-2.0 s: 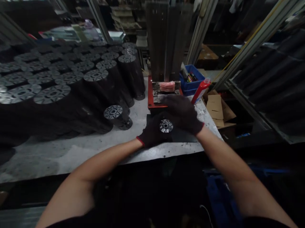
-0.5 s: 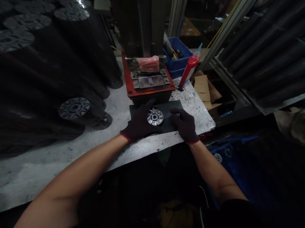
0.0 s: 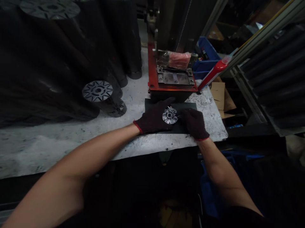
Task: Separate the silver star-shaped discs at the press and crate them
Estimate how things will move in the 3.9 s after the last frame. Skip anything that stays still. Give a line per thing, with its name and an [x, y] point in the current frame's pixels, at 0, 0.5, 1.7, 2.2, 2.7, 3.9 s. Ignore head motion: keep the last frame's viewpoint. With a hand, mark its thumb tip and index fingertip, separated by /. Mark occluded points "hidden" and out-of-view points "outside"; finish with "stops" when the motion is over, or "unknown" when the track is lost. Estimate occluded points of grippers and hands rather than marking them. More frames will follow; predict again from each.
right hand: [181, 110]/[176, 113] [174, 119]/[171, 117] [174, 112]/[171, 115] [171, 85]/[169, 78] [180, 101]/[176, 109] [185, 111]/[180, 106]

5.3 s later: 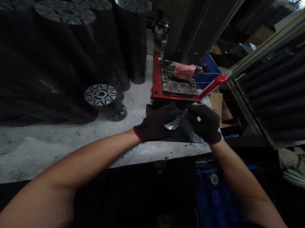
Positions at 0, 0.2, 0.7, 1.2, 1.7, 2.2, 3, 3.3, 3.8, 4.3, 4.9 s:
silver star-patterned disc: [172, 123] [173, 125] [172, 121] [171, 120] [171, 120] [171, 120] [171, 120] [171, 120] [172, 124] [185, 125] [196, 119]
left hand: [173, 129]/[181, 111] [176, 130]/[182, 121] [174, 134]/[176, 104] [173, 131]/[175, 104] [175, 134]/[177, 104] [173, 133]/[175, 103] [175, 130]/[176, 104] [173, 132]/[175, 104] [175, 134]/[177, 107] [183, 139]/[179, 104] [170, 114]/[174, 110]
right hand: [184, 112]/[182, 105] [174, 96]/[172, 85] [207, 103]/[196, 105] [180, 115]/[174, 120] [177, 124]/[170, 120] [180, 121]/[174, 119] [178, 125]/[174, 122] [178, 127]/[172, 121] [190, 120]/[186, 115] [186, 114]/[184, 108] [191, 115]/[193, 108]

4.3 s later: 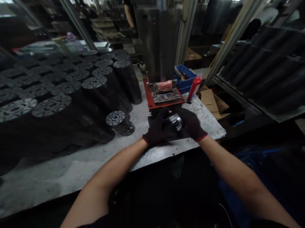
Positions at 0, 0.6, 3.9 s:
silver star-patterned disc: [176, 122] [184, 116] hidden
silver star-patterned disc: [115, 118] [115, 118] [126, 120]
left hand: [177, 133]/[167, 108] [164, 118]/[167, 114] [142, 124]/[129, 112]
right hand: [173, 113]/[172, 110] [179, 113]/[180, 108] [186, 115]/[185, 107]

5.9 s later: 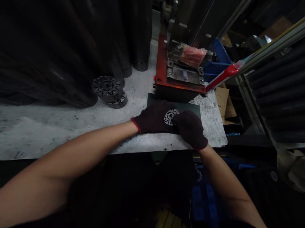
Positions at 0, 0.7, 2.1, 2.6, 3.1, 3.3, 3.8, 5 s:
left hand: [178, 129]/[176, 115] [172, 126]/[175, 105] [172, 125]/[175, 104] [173, 124]/[174, 105] [174, 125]/[177, 101] [174, 126]/[176, 103] stops
right hand: [177, 117]/[174, 122] [187, 115]/[183, 112] [185, 116]/[181, 110] [180, 111]/[174, 115] [179, 104]/[179, 89] [178, 85]/[179, 74] [190, 86]/[201, 67] [181, 93]/[177, 90]

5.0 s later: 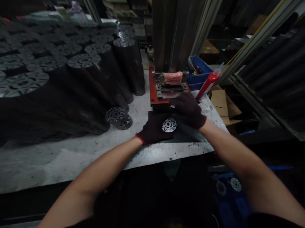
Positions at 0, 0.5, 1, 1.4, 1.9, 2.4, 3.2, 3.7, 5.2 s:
left hand: [173, 135]/[172, 115] [176, 124]/[177, 121] [163, 111]/[167, 115] [165, 111]/[165, 111] [160, 112]/[161, 113] [160, 112]/[162, 113] [164, 115]/[165, 108] [176, 140]/[171, 109] [170, 136]/[174, 114]
right hand: [173, 106]/[169, 104] [177, 125]/[172, 124] [180, 124]/[178, 126] [194, 122]/[192, 118] [187, 123]/[184, 126] [176, 117]/[173, 120] [169, 114]/[165, 106] [187, 109]/[181, 114] unknown

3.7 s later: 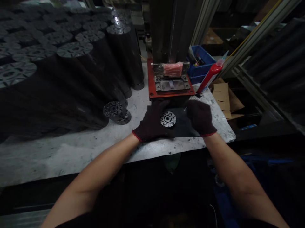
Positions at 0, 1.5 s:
left hand: [175, 135]/[169, 103] [169, 130]/[172, 108]

